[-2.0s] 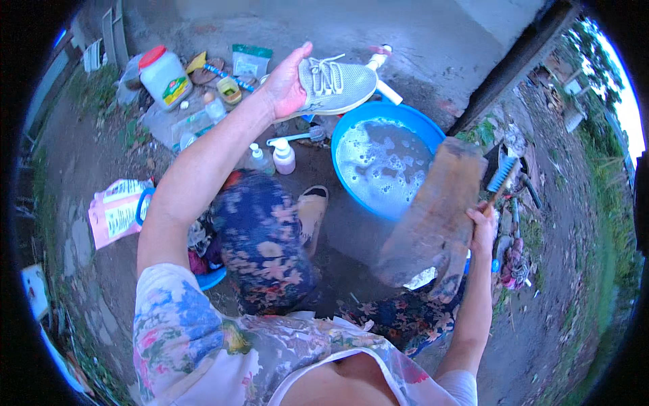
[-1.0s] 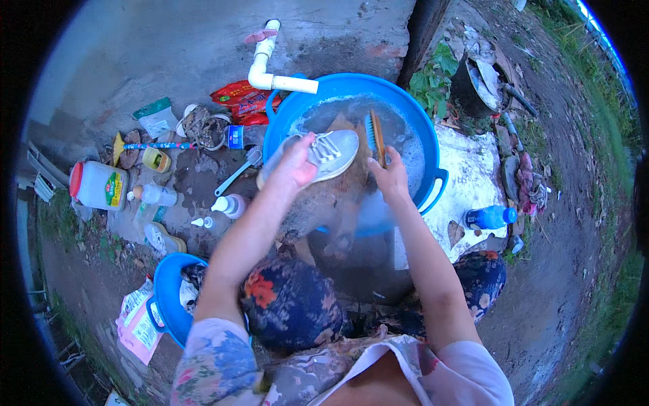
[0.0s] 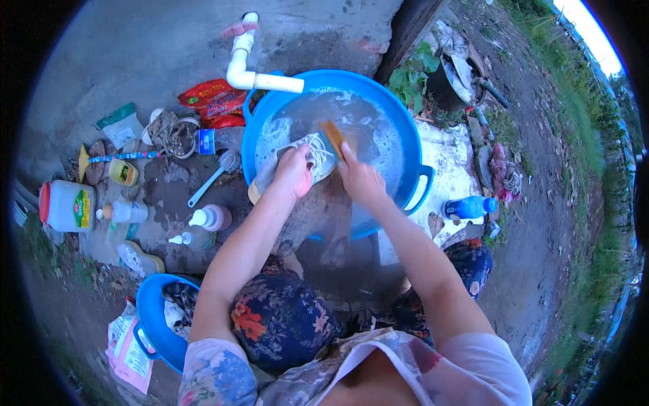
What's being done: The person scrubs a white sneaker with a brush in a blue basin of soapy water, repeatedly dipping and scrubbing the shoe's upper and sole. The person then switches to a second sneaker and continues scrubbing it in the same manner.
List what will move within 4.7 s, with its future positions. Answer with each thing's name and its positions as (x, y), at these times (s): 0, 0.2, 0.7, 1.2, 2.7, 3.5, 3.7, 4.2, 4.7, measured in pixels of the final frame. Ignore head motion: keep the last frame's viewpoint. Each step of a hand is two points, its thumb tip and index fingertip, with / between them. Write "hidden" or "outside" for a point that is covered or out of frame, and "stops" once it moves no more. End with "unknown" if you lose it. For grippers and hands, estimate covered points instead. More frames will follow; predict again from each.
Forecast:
white lace-up sneaker: (309, 160) (302, 162) (300, 162) (298, 158) hidden (313, 172) (310, 176) (325, 172) (307, 175)
wooden scrub brush with blue bristles: (337, 144) (321, 159) (318, 162) (319, 144) (329, 148) (335, 132) (326, 148) (346, 131) (315, 163)
left hand: (304, 141)/(312, 140) (298, 143)/(306, 141) (297, 146)/(307, 142) (301, 146)/(309, 143) (343, 231)/(331, 177) (304, 204)/(300, 191) (303, 208)/(301, 196) (310, 211)/(315, 202) (318, 218)/(317, 211)
right hand: (339, 170)/(345, 149) (332, 185)/(336, 159) (328, 188)/(333, 163) (330, 169)/(333, 145) (335, 166)/(337, 148) (335, 157)/(339, 137) (338, 166)/(339, 146) (341, 162)/(342, 143) (340, 186)/(339, 157)

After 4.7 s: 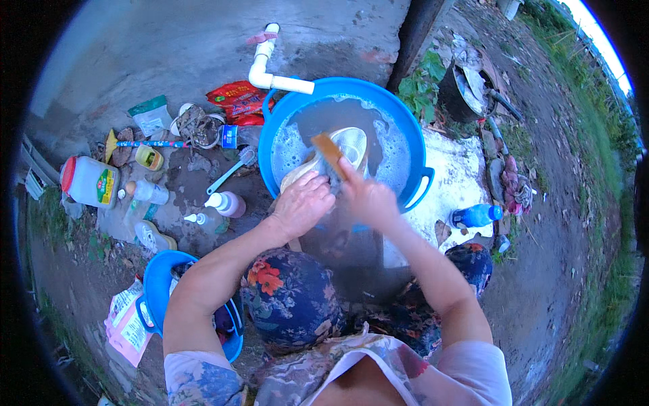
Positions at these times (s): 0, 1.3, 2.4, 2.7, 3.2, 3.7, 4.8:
white lace-up sneaker: (322, 164) (326, 163) (318, 157) (326, 154) (320, 162) (318, 164) (330, 181)
wooden scrub brush with blue bristles: (332, 156) (365, 134) (360, 141) (315, 155) (289, 169) (347, 138) (355, 139)
left hand: (328, 205)/(328, 198) (318, 194)/(316, 178) (304, 196)/(301, 195) (303, 196)/(307, 190) (288, 185)/(267, 159) (295, 180)/(276, 156) (314, 176)/(317, 168)
right hand: (353, 179)/(354, 153) (365, 150)/(372, 137) (357, 173)/(367, 148) (340, 178)/(344, 150) (313, 198)/(312, 167) (343, 174)/(342, 145) (360, 156)/(366, 139)

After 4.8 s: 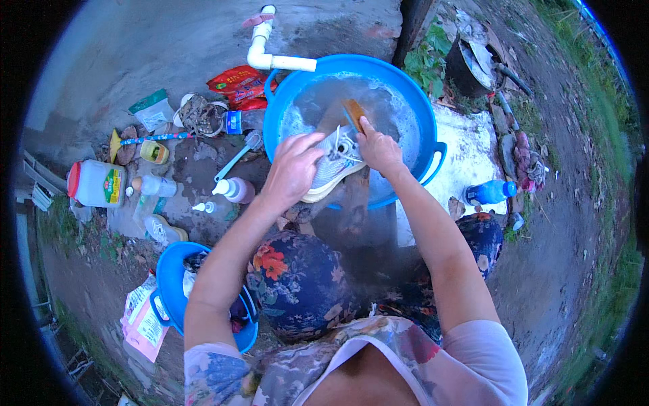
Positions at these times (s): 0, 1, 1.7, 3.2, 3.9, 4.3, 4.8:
white lace-up sneaker: (333, 162) (334, 152) (334, 149) (333, 150) (333, 149) (333, 150) (326, 149)
wooden scrub brush with blue bristles: (356, 119) (359, 126) (360, 125) (369, 146) (367, 129) (364, 128) (344, 146)
left hand: (316, 158)/(319, 150) (332, 153)/(323, 157) (326, 143)/(323, 147) (328, 169)/(318, 160) (331, 169)/(323, 160) (329, 170)/(322, 162) (332, 162)/(321, 163)
right hand: (362, 135)/(367, 118) (360, 156)/(367, 134) (359, 149)/(366, 134) (374, 149)/(371, 145) (371, 139)/(374, 132) (364, 148)/(372, 130) (354, 164)/(361, 145)

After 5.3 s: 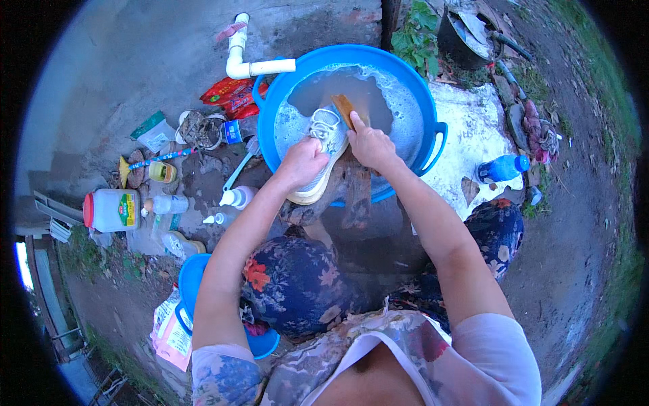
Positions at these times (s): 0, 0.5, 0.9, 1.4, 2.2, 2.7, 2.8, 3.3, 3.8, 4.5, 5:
white lace-up sneaker: (326, 150) (311, 164) (312, 162) (316, 158) (321, 147) (325, 139) (309, 153) (317, 152) (322, 145) (313, 153) (327, 147)
wooden scrub brush with blue bristles: (346, 114) (327, 156) (327, 163) (332, 137) (342, 111) (343, 114) (331, 148) (333, 124) (336, 105) (318, 116) (345, 106)
left hand: (321, 155)/(314, 157) (310, 154)/(312, 157) (308, 156)/(308, 162) (313, 155)/(310, 162) (324, 158)/(316, 160) (328, 162)/(320, 157) (312, 168)/(304, 159) (319, 171)/(313, 164) (330, 182)/(325, 166) (326, 189)/(319, 180) (328, 183)/(323, 170)
right hand: (350, 138)/(355, 116) (341, 178)/(342, 152) (339, 178)/(341, 151) (344, 157)/(347, 131) (346, 138)/(348, 114) (348, 143)/(350, 120) (343, 169)/(342, 144) (345, 144)/(345, 120) (344, 126)/(345, 106) (334, 132)/(328, 113) (353, 124)/(353, 106)

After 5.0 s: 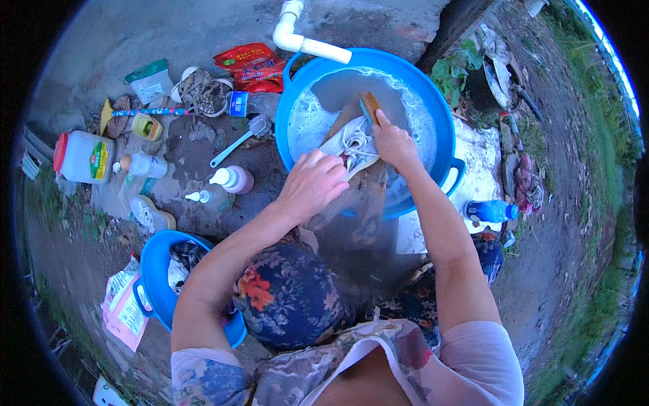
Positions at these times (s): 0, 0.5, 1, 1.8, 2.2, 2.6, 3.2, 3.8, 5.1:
white lace-up sneaker: (350, 150) (342, 153) (340, 152) (351, 149) (350, 152) (360, 143) (346, 139) (332, 140) (328, 136)
wooden scrub brush with blue bristles: (371, 112) (358, 138) (355, 143) (376, 120) (372, 115) (386, 122) (372, 152) (405, 138) (385, 135)
left hand: (341, 187)/(340, 173) (333, 186)/(331, 171) (335, 180)/(325, 169) (338, 167)/(330, 166) (335, 154)/(328, 154) (353, 134)/(349, 140) (348, 141)/(345, 142) (350, 126)/(347, 127) (373, 157)/(359, 154)
right hand: (375, 133)/(378, 114) (367, 160)/(372, 137) (364, 174)/(369, 147) (374, 145)/(378, 125) (374, 136)/(381, 117) (382, 143)/(389, 125) (377, 177)/(379, 161) (404, 167)/(408, 143) (395, 149)/(392, 133)

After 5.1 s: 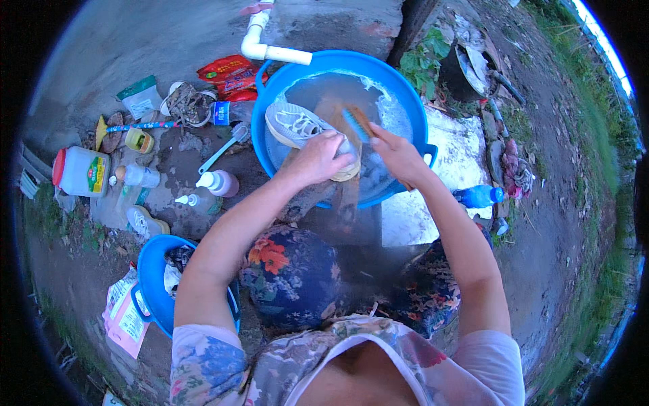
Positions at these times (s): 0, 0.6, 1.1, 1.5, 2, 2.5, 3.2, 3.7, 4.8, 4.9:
white lace-up sneaker: (307, 132) (292, 140) (294, 142) (295, 140) (291, 137) (317, 159) (318, 165) (327, 147) (324, 157) (333, 151)
wooden scrub brush with blue bristles: (362, 128) (351, 128) (351, 120) (353, 115) (359, 114) (345, 124) (332, 144) (333, 115) (326, 130) (343, 103)
left hand: (351, 149)/(338, 147) (330, 118)/(335, 120) (332, 120)/(340, 121) (331, 116)/(340, 116) (342, 139)/(338, 125) (332, 130)/(326, 131) (321, 141)/(316, 115) (326, 149)/(308, 117) (317, 153)/(320, 135) (322, 151)/(324, 132)
right hand: (372, 140)/(370, 126) (351, 151)/(360, 132) (351, 144)/(359, 125) (352, 142)/(362, 124) (360, 131)/(368, 116) (345, 147)/(354, 128) (335, 169)/(342, 146) (341, 138)/(346, 119) (338, 151)/(339, 130) (345, 130)/(346, 110)

